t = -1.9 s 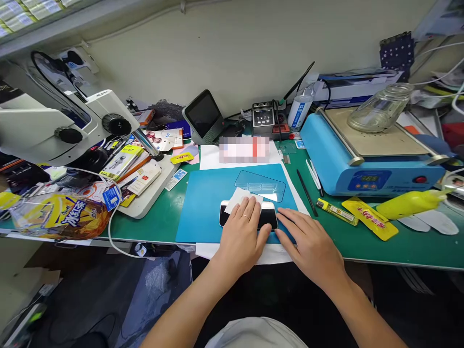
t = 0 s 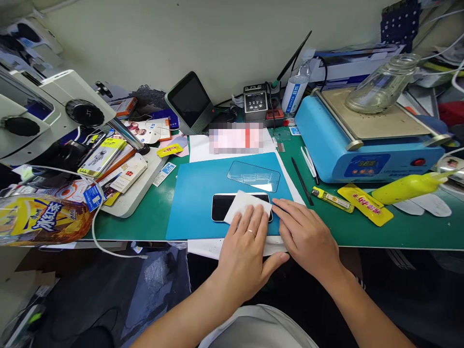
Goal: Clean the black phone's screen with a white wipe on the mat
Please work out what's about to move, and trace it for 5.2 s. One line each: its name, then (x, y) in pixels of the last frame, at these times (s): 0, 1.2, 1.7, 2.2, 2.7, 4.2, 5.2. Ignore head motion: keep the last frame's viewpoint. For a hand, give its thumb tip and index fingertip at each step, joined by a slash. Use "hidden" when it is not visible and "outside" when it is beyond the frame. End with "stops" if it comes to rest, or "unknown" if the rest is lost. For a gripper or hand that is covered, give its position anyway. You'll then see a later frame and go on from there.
white wipe: (246, 204) (207, 203) (250, 204) (232, 189) (238, 204) (195, 197) (195, 209)
left hand: (288, 252)/(269, 210) (234, 233)/(224, 203) (286, 257)/(272, 216) (251, 214)/(245, 190) (267, 249)/(256, 213) (197, 204)/(208, 201) (200, 206)/(202, 194)
right hand: (285, 219)/(271, 207) (285, 220)/(271, 207) (287, 219)/(271, 206) (287, 219)/(272, 205) (286, 220)/(269, 206) (244, 181)/(243, 157) (241, 175)/(239, 173)

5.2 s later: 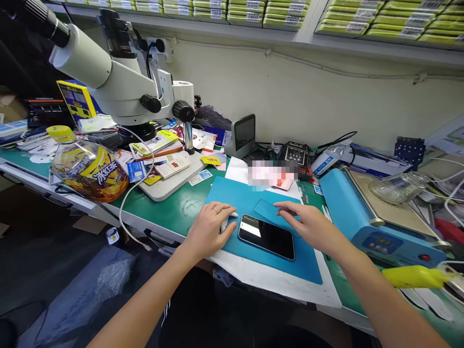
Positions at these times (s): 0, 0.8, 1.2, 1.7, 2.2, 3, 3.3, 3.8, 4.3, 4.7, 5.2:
white wipe: (227, 221) hidden hidden hidden hidden hidden hidden hidden (245, 217) (245, 217) hidden
clear glass screen protector with black border: (272, 212) (259, 230) (262, 234) (261, 235) (261, 237) (265, 237) (266, 239) (269, 236) (308, 302) (281, 273) (263, 235)
left hand: (234, 221)/(237, 211) (256, 238)/(259, 212) (251, 243)/(258, 216) (246, 241)/(253, 218) (245, 241)/(247, 216) (245, 240)/(249, 217) (244, 242)/(248, 217) (253, 238)/(257, 209) (350, 345)/(347, 268) (299, 332)/(296, 240) (246, 243)/(250, 217)
right hand: (280, 210)/(272, 206) (271, 244)/(263, 239) (272, 248)/(274, 221) (269, 248)/(266, 228) (269, 248)/(266, 229) (271, 249)/(271, 220) (285, 259)/(284, 228) (303, 249)/(293, 243) (359, 344)/(315, 282) (288, 289)/(291, 264) (274, 249)/(267, 231)

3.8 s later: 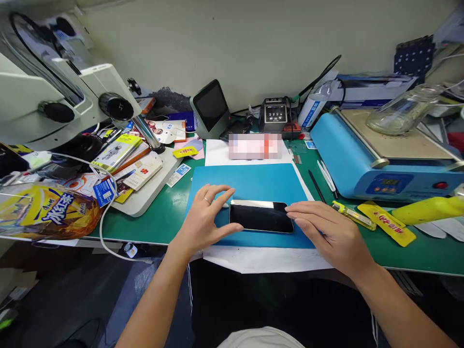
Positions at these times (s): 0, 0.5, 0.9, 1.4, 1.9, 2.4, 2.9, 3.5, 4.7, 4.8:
clear glass screen protector with black border: (262, 215) (304, 286) (277, 254) (258, 214) stops
left hand: (242, 224)/(239, 191) (361, 338)/(343, 247) (300, 327)/(281, 221) (239, 229)/(238, 201) (235, 224)/(235, 203) (235, 224)/(235, 202) (235, 223)/(235, 201) (236, 224)/(234, 199) (207, 203)/(209, 206) (207, 201)/(208, 202)
right hand: (299, 220)/(286, 217) (371, 345)/(311, 266) (289, 268)/(286, 243) (271, 226)/(260, 209) (267, 225)/(256, 210) (268, 226)/(256, 208) (269, 226)/(257, 209) (269, 226)/(261, 204) (284, 231)/(279, 196) (284, 231)/(279, 196)

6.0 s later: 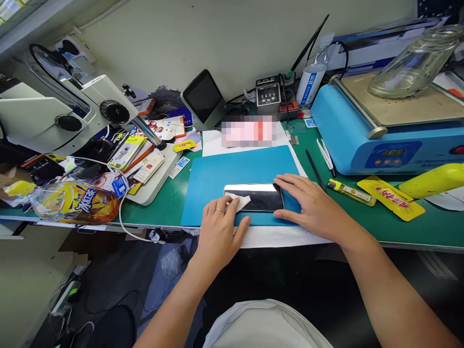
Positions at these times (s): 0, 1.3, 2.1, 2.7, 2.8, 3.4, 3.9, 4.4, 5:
white wipe: (239, 201) (247, 196) (247, 196) (239, 188) (239, 185) (231, 188) (245, 187) (246, 186) (249, 193)
left hand: (245, 215)/(241, 199) (249, 211)/(250, 196) (247, 210)/(247, 194) (244, 204)/(241, 189) (243, 200)/(240, 186) (237, 207)/(233, 190) (249, 204)/(249, 189) (248, 202)/(249, 188) (250, 212)/(253, 193)

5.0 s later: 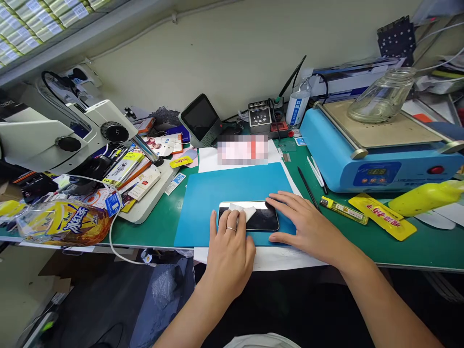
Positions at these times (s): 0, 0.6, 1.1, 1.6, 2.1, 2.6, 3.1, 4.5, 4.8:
white wipe: (243, 211) (245, 209) (254, 210) (255, 211) (254, 214) (256, 210) (255, 218) (226, 222) (223, 223)
left hand: (245, 231)/(247, 211) (247, 227)/(249, 209) (258, 234)/(267, 221) (255, 231)/(264, 217) (254, 237)/(264, 220) (258, 231)/(266, 214) (253, 240)/(263, 221) (220, 245)/(229, 223) (220, 248)/(227, 225)

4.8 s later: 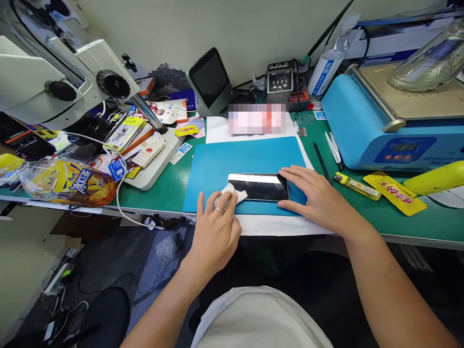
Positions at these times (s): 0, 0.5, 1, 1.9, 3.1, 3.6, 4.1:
white wipe: (234, 193) (272, 184) (283, 174) (267, 187) (247, 178) (249, 180) (245, 180)
left hand: (230, 215)/(238, 196) (275, 206)/(278, 188) (294, 194)/(295, 180) (279, 216)/(275, 193) (246, 196)/(250, 179) stops
right hand: (277, 201)/(277, 172) (279, 201)/(280, 171) (289, 196)/(282, 168) (277, 206)/(281, 167) stops

